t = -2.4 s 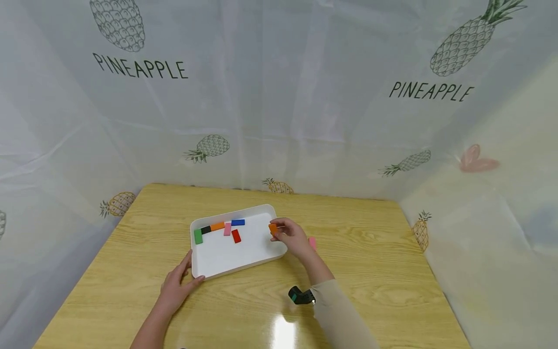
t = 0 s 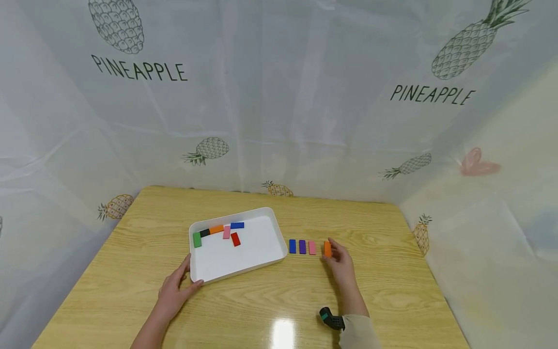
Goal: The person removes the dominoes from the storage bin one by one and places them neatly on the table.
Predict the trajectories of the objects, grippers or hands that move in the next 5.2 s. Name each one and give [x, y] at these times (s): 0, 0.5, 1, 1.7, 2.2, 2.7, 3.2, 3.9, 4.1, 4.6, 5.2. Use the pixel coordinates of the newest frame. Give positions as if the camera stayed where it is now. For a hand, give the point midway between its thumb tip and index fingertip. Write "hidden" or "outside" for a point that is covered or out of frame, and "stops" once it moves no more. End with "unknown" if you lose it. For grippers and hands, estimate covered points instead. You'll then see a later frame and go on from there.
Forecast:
white storage tray: [238, 244] [238, 244] [238, 244] [238, 244] [238, 244] [238, 244] [238, 244] [238, 244] [237, 246] [232, 254] [227, 259]
right hand: [329, 251] [325, 250] [323, 250] [323, 250] [323, 250] [325, 250] [322, 250] [281, 254] [267, 254] [243, 259] [230, 257]

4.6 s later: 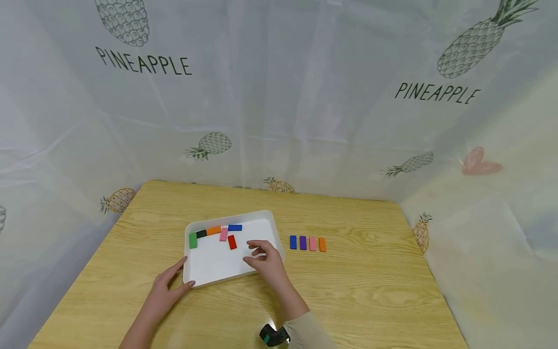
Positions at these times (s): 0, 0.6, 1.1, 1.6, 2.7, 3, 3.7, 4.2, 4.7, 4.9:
red domino: [232, 242] [232, 242] [226, 247] [228, 246] [232, 247] [235, 248] [247, 248] [264, 248] [289, 248] [301, 247]
right hand: [245, 254] [232, 252] [228, 250] [228, 252] [231, 252] [233, 251] [246, 250] [264, 250] [292, 251] [304, 251]

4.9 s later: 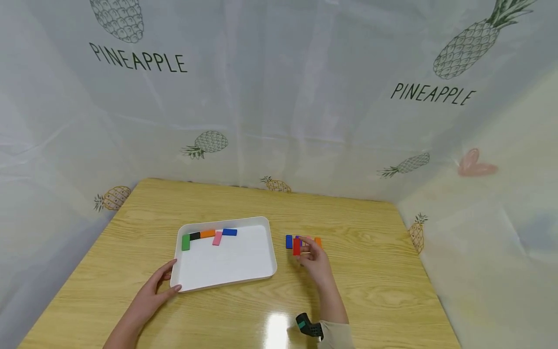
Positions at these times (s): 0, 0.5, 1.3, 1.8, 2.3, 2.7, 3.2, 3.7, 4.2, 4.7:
red domino: [296, 247] [318, 249] [329, 244] stops
right hand: [299, 250] [321, 253] [334, 247] [333, 248] [333, 249] [333, 249] [332, 248] [333, 248] [332, 251] [306, 254]

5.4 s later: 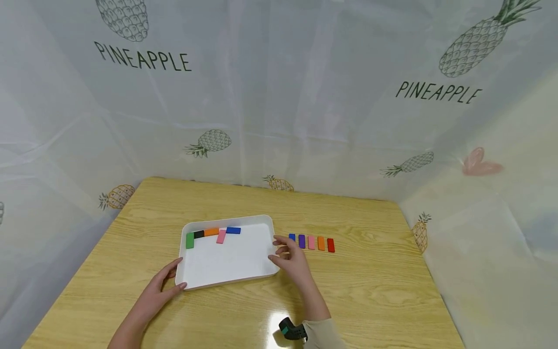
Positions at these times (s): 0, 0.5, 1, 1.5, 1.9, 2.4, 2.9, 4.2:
right hand: [271, 250] [246, 251] [231, 248] [222, 246] [221, 245] [220, 241] [220, 244] [226, 247]

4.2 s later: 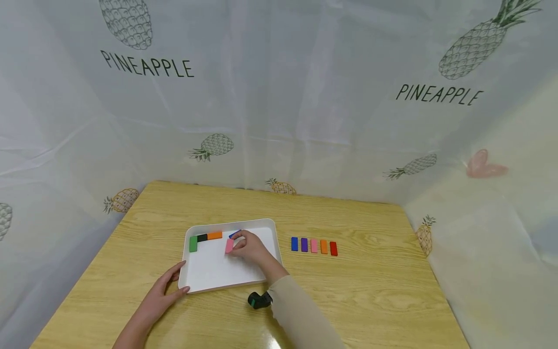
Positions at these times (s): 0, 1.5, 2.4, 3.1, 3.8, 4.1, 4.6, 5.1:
pink domino: [229, 246] [264, 253] [295, 255] [295, 258] stops
right hand: [229, 250] [264, 256] [295, 259] [294, 263] [294, 265] [294, 265] [295, 265] [292, 260]

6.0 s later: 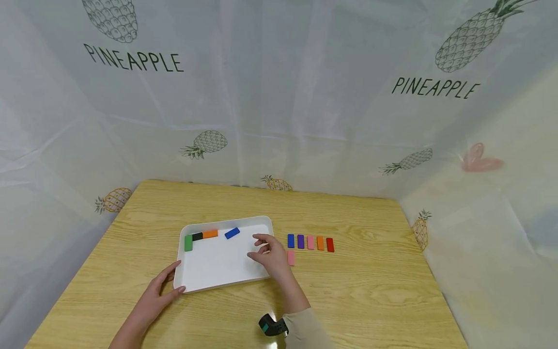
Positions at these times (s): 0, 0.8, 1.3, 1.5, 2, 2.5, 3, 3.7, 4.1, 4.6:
blue domino: [232, 233] [232, 233] [230, 234] [231, 236] [237, 242] [239, 250] [241, 251] [243, 247] [250, 252] [266, 256]
right hand: [250, 248] [227, 246] [224, 248] [225, 248] [231, 251] [234, 255] [235, 258] [240, 253] [247, 253] [265, 254]

